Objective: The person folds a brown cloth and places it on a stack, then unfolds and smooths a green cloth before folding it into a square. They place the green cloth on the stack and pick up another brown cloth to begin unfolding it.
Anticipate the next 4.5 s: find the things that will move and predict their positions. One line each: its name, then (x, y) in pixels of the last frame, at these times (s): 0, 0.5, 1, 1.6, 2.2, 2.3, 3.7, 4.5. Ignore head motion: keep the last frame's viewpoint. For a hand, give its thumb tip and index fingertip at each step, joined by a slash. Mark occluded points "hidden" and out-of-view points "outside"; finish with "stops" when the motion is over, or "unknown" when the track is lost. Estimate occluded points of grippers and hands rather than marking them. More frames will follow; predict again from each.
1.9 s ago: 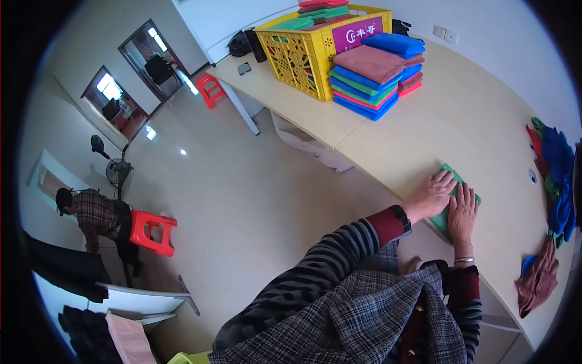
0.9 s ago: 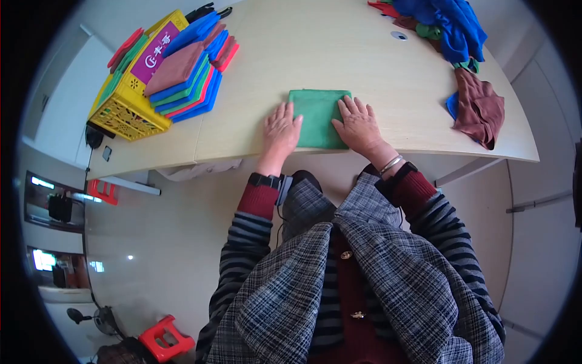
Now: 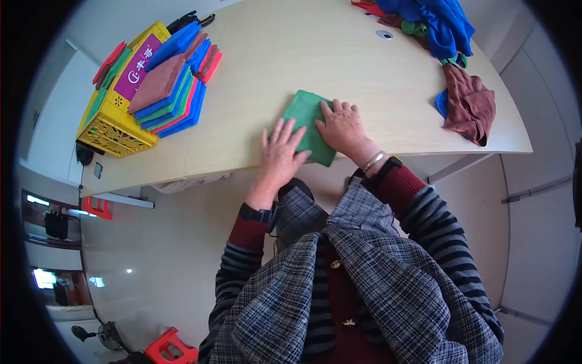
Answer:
green cloth: (309, 127) (309, 129) (309, 132) (309, 128) (295, 132) (292, 131) (288, 132) (293, 131)
left hand: (306, 151)/(301, 126) (305, 137)/(296, 117) (304, 139)/(294, 118) (306, 156)/(304, 129) (293, 129)/(285, 111) (296, 129)/(285, 111) (284, 137)/(266, 121) (280, 169)/(280, 143)
right hand: (318, 123)/(325, 105) (300, 124)/(303, 105) (316, 118)/(324, 98) (319, 125)/(324, 105) (292, 123)/(292, 107) (291, 122)/(289, 106) (292, 123)/(291, 104) (303, 157)/(297, 129)

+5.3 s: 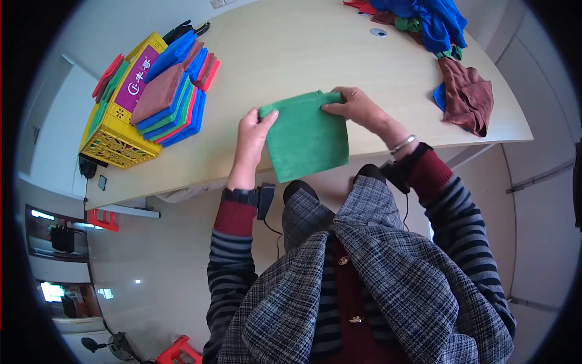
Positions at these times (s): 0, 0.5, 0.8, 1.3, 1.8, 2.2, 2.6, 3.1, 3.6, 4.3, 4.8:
green cloth: (306, 135) (309, 140) (311, 142) (304, 128) (305, 126) (298, 129) (301, 126) (302, 127) (303, 130) (253, 184) (134, 72)
left hand: (275, 111)/(276, 110) (285, 117)/(277, 118) (286, 117)/(281, 120) (276, 109)/(272, 103) (290, 131)/(281, 110) (288, 122)/(287, 105) (292, 125)/(284, 108) (290, 125)/(275, 112) (295, 178)/(289, 176) (225, 188)/(230, 176) (111, 78)/(118, 73)
right hand: (323, 108)/(323, 103) (333, 112)/(333, 110) (337, 111)/(337, 110) (309, 115)/(307, 102) (291, 124)/(287, 106) (292, 118)/(288, 102) (299, 125)/(294, 107) (305, 127)/(302, 108) (294, 114)/(297, 93) (303, 142)/(304, 120) (321, 137)/(320, 118)

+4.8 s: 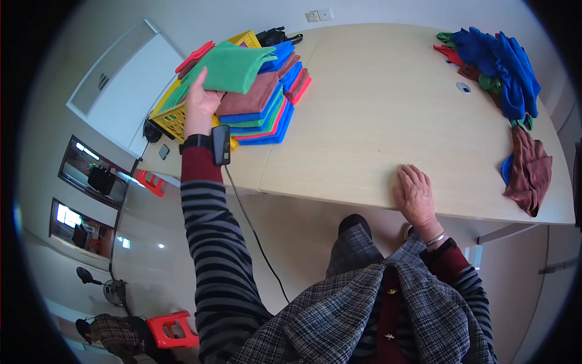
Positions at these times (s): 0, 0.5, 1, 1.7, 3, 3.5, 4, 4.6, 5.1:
green cloth: (231, 68) (250, 88) stops
brown cloth: (529, 172) (529, 172) (529, 172) (529, 171) (374, 152) (351, 167) (347, 165) (429, 139) (418, 106)
left hand: (207, 67)/(214, 63) (219, 103)/(222, 104) (331, 178)/(333, 181) (345, 186)/(346, 188) (337, 117)/(335, 109) (313, 107)/(310, 105) (307, 108)/(298, 108) (288, 122)/(285, 115) (254, 99)/(253, 95)

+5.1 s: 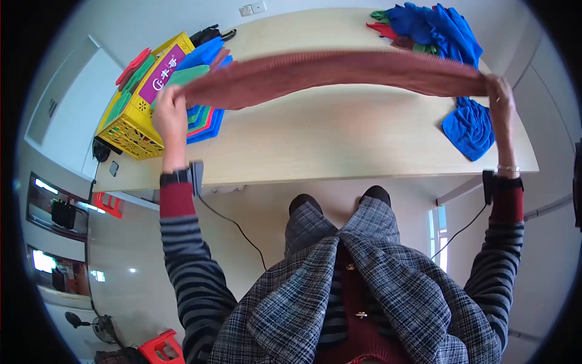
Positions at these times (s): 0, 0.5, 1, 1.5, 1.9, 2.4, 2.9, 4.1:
brown cloth: (335, 71) (333, 139) (328, 143) (340, 142) (336, 136) (340, 132) (339, 133) (346, 126)
left hand: (180, 92)/(179, 89) (222, 186)/(223, 176) (237, 193)/(238, 191) (299, 119)/(293, 121) (326, 129)/(323, 127) (334, 137)/(337, 128) (329, 144)/(332, 135) (275, 166)/(278, 164)
right hand: (490, 82)/(488, 75) (452, 164)/(448, 157) (453, 162)/(452, 156) (380, 116)/(377, 115) (335, 126)/(337, 128) (346, 122)/(345, 127) (341, 123)/(340, 125) (371, 64)/(362, 55)

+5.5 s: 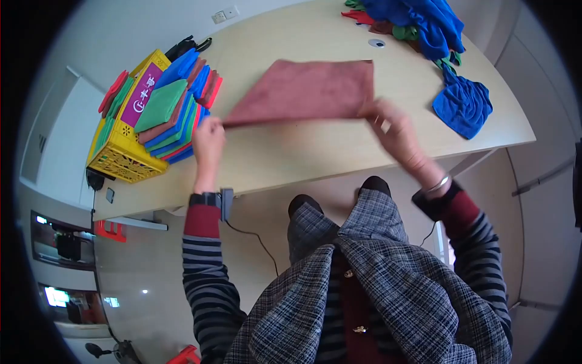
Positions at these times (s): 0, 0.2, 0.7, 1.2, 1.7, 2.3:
brown cloth: (309, 92) (309, 122) (302, 127) (293, 133) (293, 133) (302, 134)
left hand: (218, 125)/(220, 124) (231, 159)/(232, 156) (301, 185)/(303, 172) (295, 195)/(297, 190) (295, 196)/(297, 190) unknown
right hand: (370, 121)/(364, 111) (352, 169)/(346, 166) (309, 181)/(304, 176) (355, 107)/(361, 101) (351, 104)/(350, 101) (371, 104)/(371, 103)

